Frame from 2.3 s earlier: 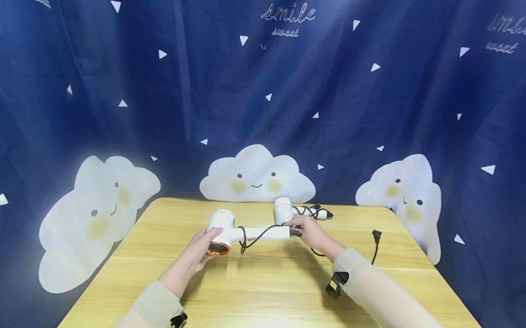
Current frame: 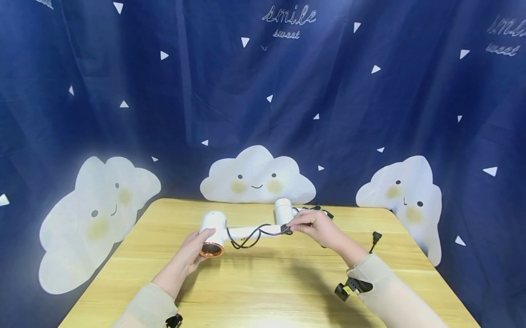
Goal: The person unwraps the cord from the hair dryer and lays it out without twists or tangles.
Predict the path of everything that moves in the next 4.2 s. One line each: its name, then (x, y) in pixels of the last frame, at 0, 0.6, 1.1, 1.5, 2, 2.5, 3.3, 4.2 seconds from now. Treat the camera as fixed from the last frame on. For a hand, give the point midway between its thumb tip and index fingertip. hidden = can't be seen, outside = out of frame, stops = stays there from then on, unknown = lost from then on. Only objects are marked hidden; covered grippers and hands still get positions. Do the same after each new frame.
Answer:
black power cord with plug: (275, 233) (274, 217) (276, 204) (279, 200) (281, 201) (280, 208) (263, 235) (270, 232)
right hand: (289, 230) (290, 214) (292, 202) (295, 199) (296, 202) (296, 209) (295, 225) (294, 230)

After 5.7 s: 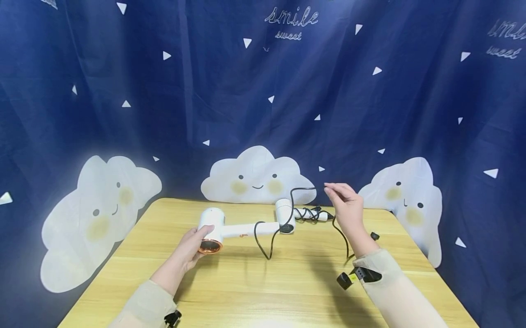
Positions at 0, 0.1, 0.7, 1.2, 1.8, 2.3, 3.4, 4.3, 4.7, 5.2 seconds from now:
white hair dryer with rose-gold ring: (222, 231) (222, 231) (222, 233) (220, 233) (214, 229) (207, 227) (183, 232) (166, 242) (163, 247) (156, 251)
black power cord with plug: (303, 189) (306, 185) (314, 170) (320, 171) (324, 179) (326, 195) (323, 215) (322, 226) (320, 230) (320, 233)
left hand: (209, 229) (208, 229) (209, 231) (207, 230) (200, 227) (193, 226) (170, 232) (154, 243) (151, 248) (143, 252)
right hand: (325, 188) (329, 184) (342, 177) (346, 179) (347, 188) (347, 201) (348, 219) (347, 232) (346, 238) (347, 242)

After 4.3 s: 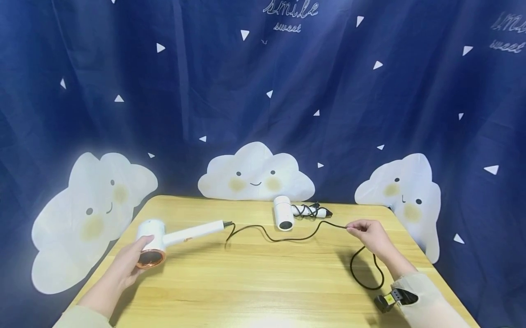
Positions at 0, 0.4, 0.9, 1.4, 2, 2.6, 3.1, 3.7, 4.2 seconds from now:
white hair dryer with rose-gold ring: (163, 241) (160, 246) (152, 251) (149, 254) (145, 255) (143, 256) stops
black power cord with plug: (321, 223) (319, 228) (319, 231) (324, 233) (334, 230) (342, 227) (343, 230) (338, 229) (336, 229)
left hand: (150, 242) (146, 247) (139, 251) (135, 255) (132, 256) (130, 257) (131, 258) stops
right hand: (346, 230) (345, 236) (346, 239) (355, 239) (376, 231) (395, 224) (387, 227) (368, 237) (364, 244)

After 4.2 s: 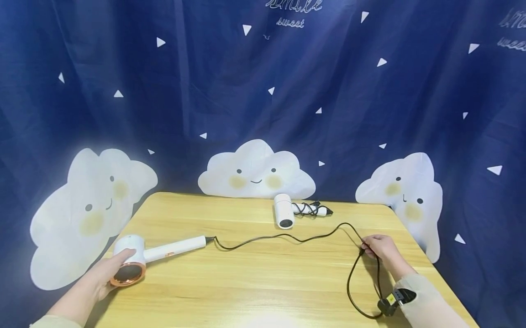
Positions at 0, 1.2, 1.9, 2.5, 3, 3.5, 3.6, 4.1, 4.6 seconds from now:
left hand: (129, 259) (128, 261) (125, 261) (127, 260) (125, 260) (119, 259) stops
right hand: (365, 243) (371, 246) (369, 243) (369, 244) (382, 238) (392, 224) (395, 219) (389, 209) (364, 219)

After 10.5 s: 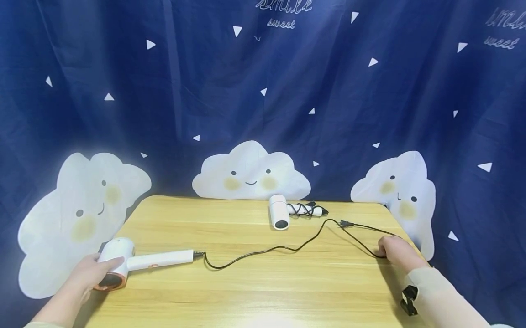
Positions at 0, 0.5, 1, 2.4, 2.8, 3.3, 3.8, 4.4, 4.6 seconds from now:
black power cord with plug: (323, 224) (324, 224) (324, 225) (337, 250) stops
left hand: (108, 261) (115, 250) (112, 255) (113, 251) (113, 249) (113, 246) (113, 245) (124, 237) (131, 235)
right hand: (386, 253) (356, 237) (356, 244) (378, 272) (385, 274) (385, 274) (374, 274) (373, 267) (370, 264)

